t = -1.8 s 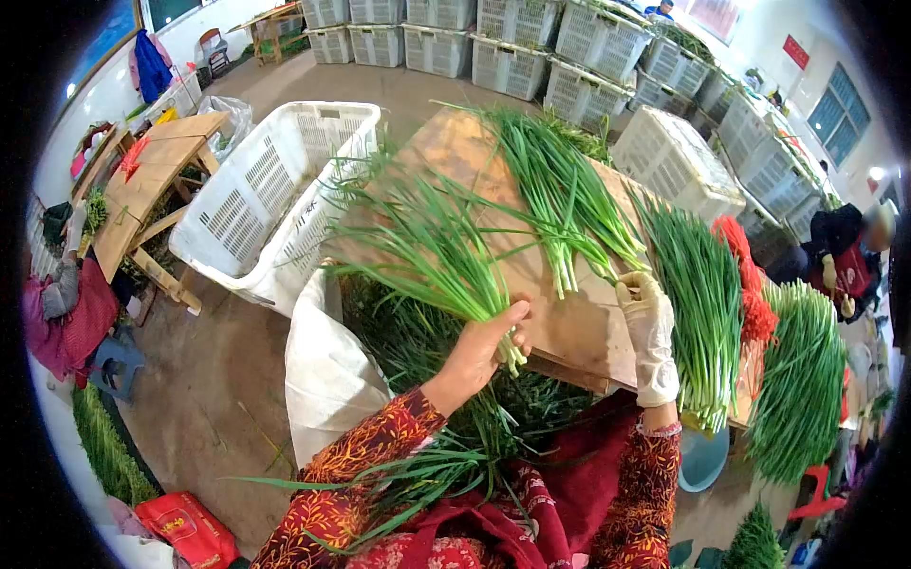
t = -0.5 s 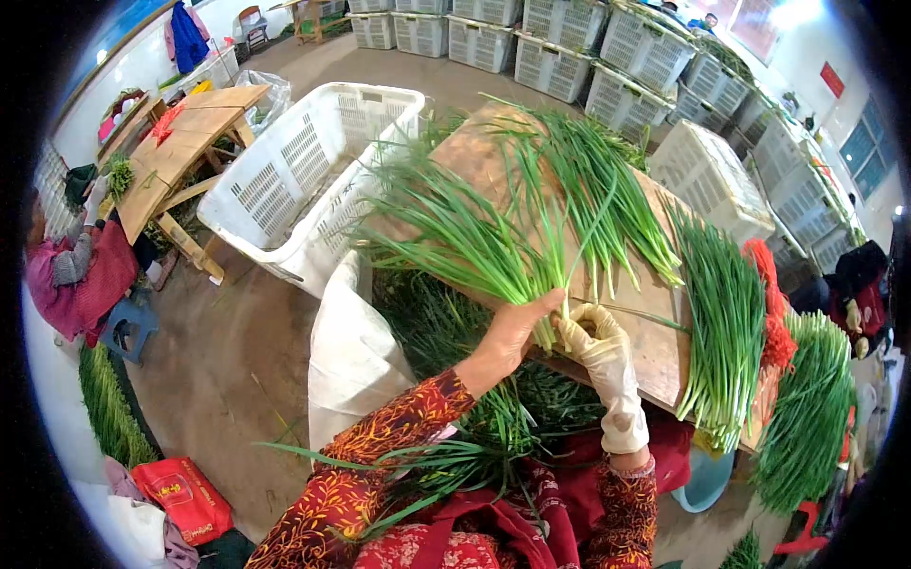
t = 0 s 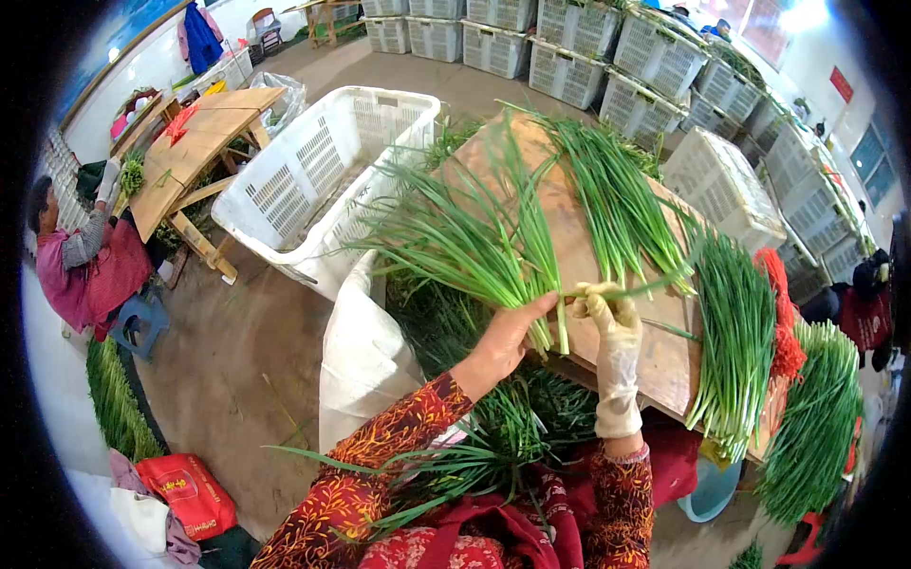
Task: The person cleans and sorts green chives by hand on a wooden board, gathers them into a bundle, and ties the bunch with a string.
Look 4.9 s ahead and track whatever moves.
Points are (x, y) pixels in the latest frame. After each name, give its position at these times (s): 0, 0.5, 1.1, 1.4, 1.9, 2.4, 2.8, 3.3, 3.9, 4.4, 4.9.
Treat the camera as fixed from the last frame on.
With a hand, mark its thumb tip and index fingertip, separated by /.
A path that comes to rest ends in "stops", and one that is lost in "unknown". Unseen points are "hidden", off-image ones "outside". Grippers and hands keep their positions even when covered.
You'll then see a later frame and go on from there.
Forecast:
bunch of green chives: (484, 256) (470, 248) (480, 270) (366, 210) (465, 254) (504, 254) (459, 241) (473, 253) (506, 250) (482, 247) (504, 256)
left hand: (550, 296)/(561, 296) (540, 290)/(540, 282) (549, 309)/(565, 313) (444, 195)/(457, 188) (553, 292)/(556, 288) (580, 326)/(580, 321) (524, 265)/(539, 277) (550, 289)/(553, 286) (570, 294)/(575, 289) (558, 293)/(564, 295) (569, 305)/(574, 298)
right hand: (591, 299)/(589, 292) (585, 335)/(584, 334) (583, 362)/(572, 359) (525, 481)/(510, 453) (606, 299)/(609, 308) (582, 302)/(588, 296) (594, 362)/(581, 361) (609, 299)/(607, 307) (590, 332)/(582, 335) (612, 304)/(610, 314) (590, 296)/(590, 292)

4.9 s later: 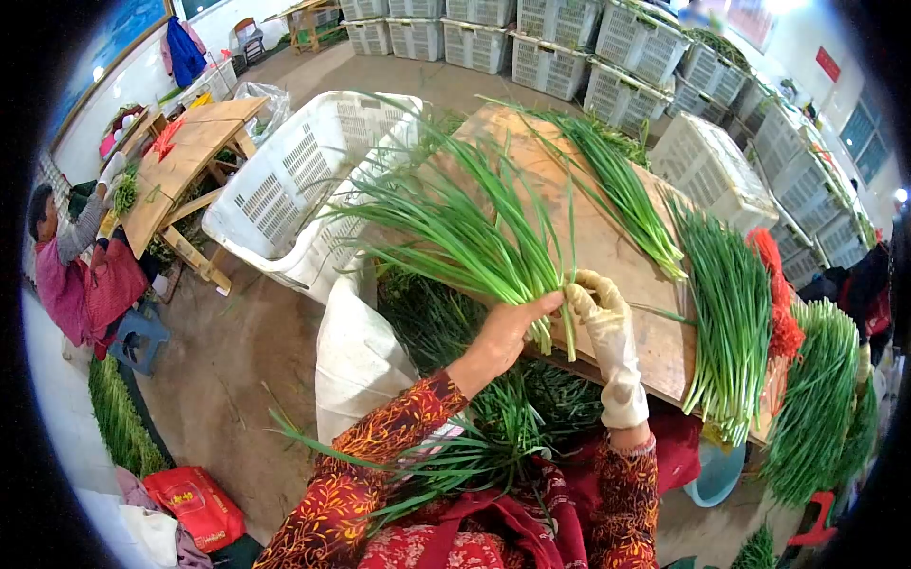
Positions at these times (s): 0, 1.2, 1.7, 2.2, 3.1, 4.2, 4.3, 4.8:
bunch of green chives: (487, 249) (468, 248) (469, 255) (463, 251) (477, 287) (494, 282) stops
left hand: (555, 295)/(560, 288) (538, 298)/(539, 289) (543, 310)/(542, 298) (538, 307)/(540, 299) (543, 360)/(551, 351) (546, 361)/(555, 346) (546, 362)/(553, 352) (545, 367)/(549, 365)
right hand: (575, 285)/(575, 280) (553, 301)/(554, 307) (566, 300)/(568, 304) (581, 295)/(573, 297) (545, 314)/(532, 304) (675, 336)/(666, 335) (592, 366)/(589, 367) (516, 332)/(516, 311)

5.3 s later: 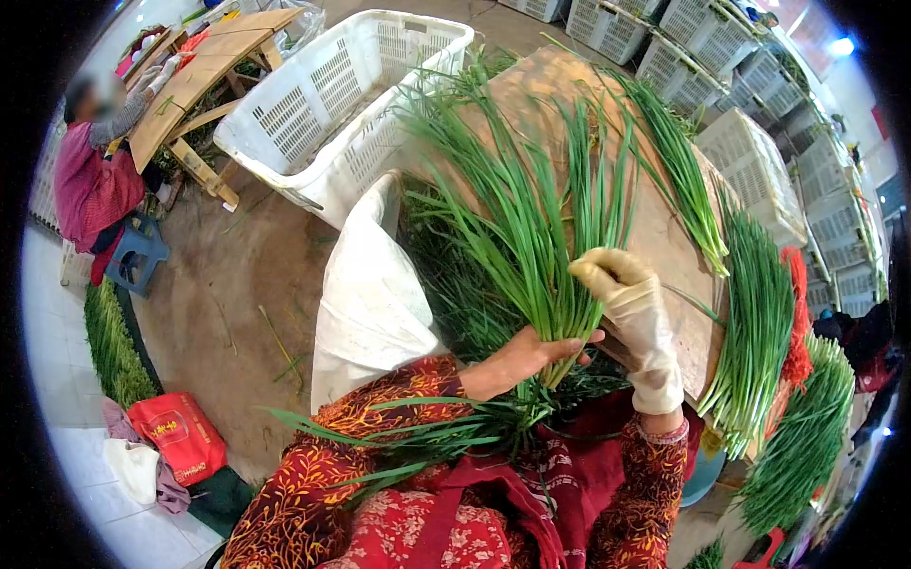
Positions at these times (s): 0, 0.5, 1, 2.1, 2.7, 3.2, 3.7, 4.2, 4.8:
bunch of green chives: (544, 239) (540, 234) (545, 238) (543, 238) (566, 262) (590, 271) (704, 282) (844, 358) (793, 352)
left hand: (584, 335)/(592, 335) (583, 344)/(583, 341) (586, 351)/(598, 331) (579, 358)/(592, 334) (599, 354)/(618, 337) (641, 366)/(649, 347) (721, 356)/(725, 343) (827, 425)/(817, 433) (769, 428)/(765, 436)
right hand: (582, 268)/(579, 265) (559, 296)/(566, 279) (670, 318)/(663, 319) (753, 284)/(752, 301) (590, 391)/(586, 387) (682, 386)/(671, 338) (659, 426)/(633, 423) (635, 489)/(625, 484) (772, 384)/(767, 385)

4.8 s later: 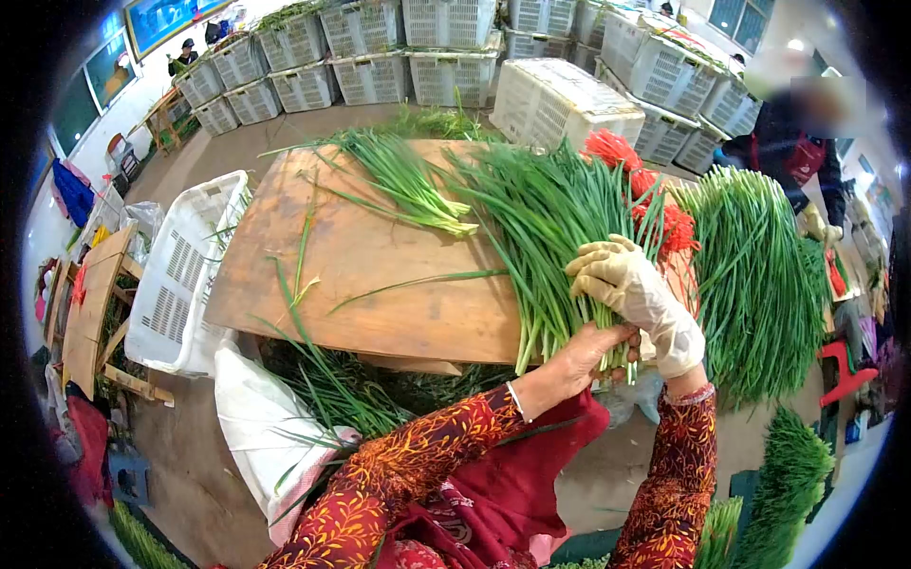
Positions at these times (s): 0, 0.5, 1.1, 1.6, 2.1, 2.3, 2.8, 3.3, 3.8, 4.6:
bunch of green chives: (591, 235) (575, 246) hidden hidden hidden hidden hidden hidden hidden hidden
large pile of cleaned chives: (538, 249) (538, 249) (538, 249) (574, 252) (565, 251) (569, 251) (569, 251) (569, 251) (571, 259) (554, 248)
bundle of red strings: (648, 196) (648, 196) (648, 196) (648, 196) (648, 196) (648, 196) (631, 182) (695, 187) (682, 221) (682, 221)
left hand: (633, 328)/(640, 338) (535, 342)/(552, 336) (531, 253)/(534, 248) (572, 255)/(534, 239) (563, 260)/(551, 244) (554, 261)/(539, 251) (555, 254)/(534, 238) (549, 251)/(538, 238) (529, 255)/(515, 256) (513, 269)/(504, 258)
right hand: (584, 287)/(583, 291) (596, 284)/(588, 293) (663, 258)/(651, 228) (602, 264)/(610, 257) (608, 271)/(604, 261) (646, 252)/(640, 267) (637, 198)/(641, 195) (718, 211)/(714, 195) (651, 268)/(660, 270) (635, 242)/(642, 227)

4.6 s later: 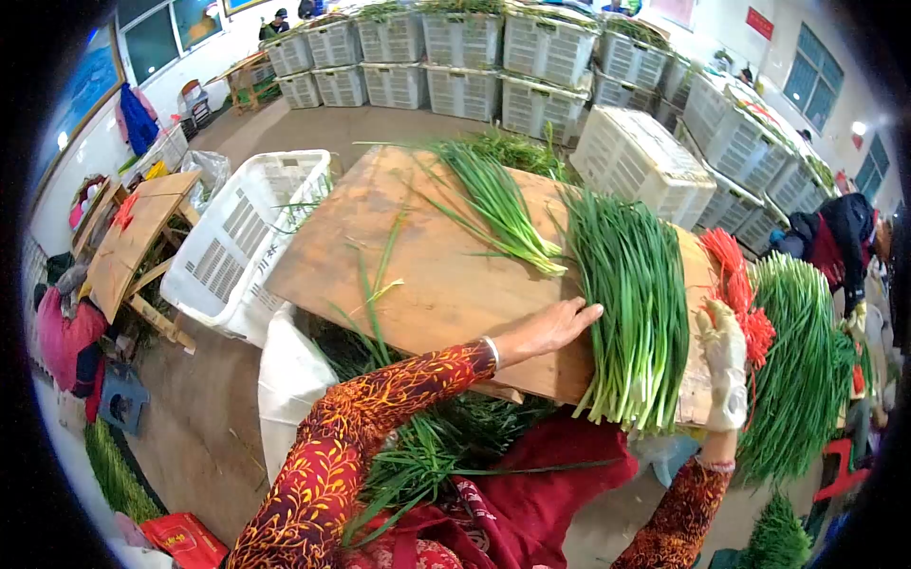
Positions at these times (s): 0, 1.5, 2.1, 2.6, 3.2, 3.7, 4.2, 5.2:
large pile of cleaned chives: (632, 306) (543, 307) stops
loose pile of unsorted chives: (498, 206) (439, 229) (447, 229) stops
small bunch of green chives: hidden hidden (381, 247) (370, 279) (287, 258) (393, 278) (328, 266) (402, 267)
left hand: (595, 318)/(583, 304) (388, 355)/(395, 337) (376, 293)/(394, 286) (392, 305)/(410, 302) (321, 270)/(338, 268) (407, 305)/(418, 311) (339, 278)/(353, 291) (427, 297)/(430, 302)
right hand: (699, 315)/(707, 302) (482, 281)/(485, 273) (400, 312)/(409, 319) (419, 324)/(426, 319) (430, 305)/(447, 302) (407, 348)/(421, 343) (406, 341)/(399, 349) (444, 295)/(445, 289)

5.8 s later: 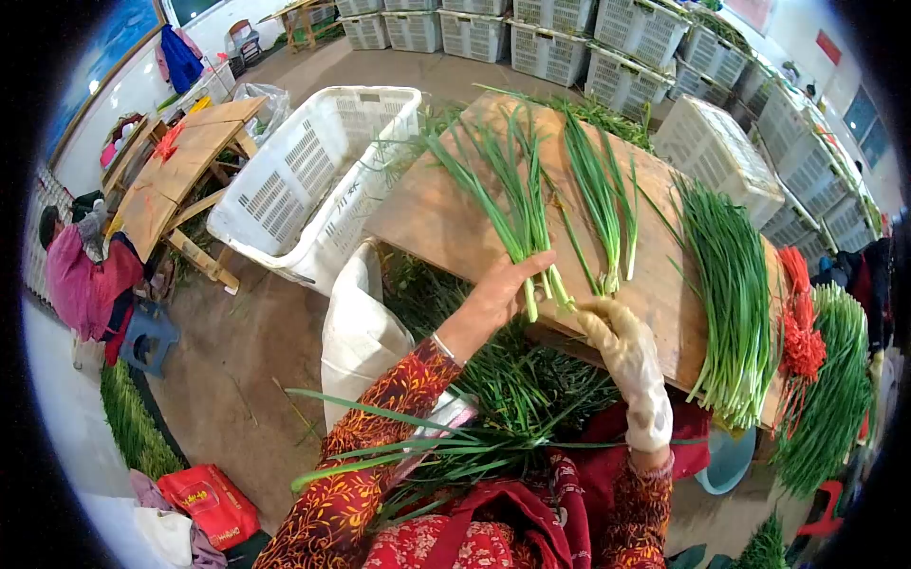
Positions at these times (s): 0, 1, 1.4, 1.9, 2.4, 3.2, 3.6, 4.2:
small bunch of green chives: (520, 216) (525, 223) (509, 229) (500, 234) (445, 255) (510, 267) (513, 266) (327, 184)
left hand: (549, 254)/(550, 244) (550, 276)/(557, 260) (541, 294)/(545, 272) (521, 297)/(529, 288) (459, 309)/(471, 291) (523, 323)/(533, 302) (522, 314)/(540, 303) (384, 176)/(399, 170)
right hand: (579, 325)/(584, 317) (570, 292)/(572, 289) (551, 282)/(555, 277) (540, 280)/(543, 272) (706, 144)/(701, 147) (534, 428)/(542, 424) (536, 334)/(531, 343) (599, 400)/(619, 404)

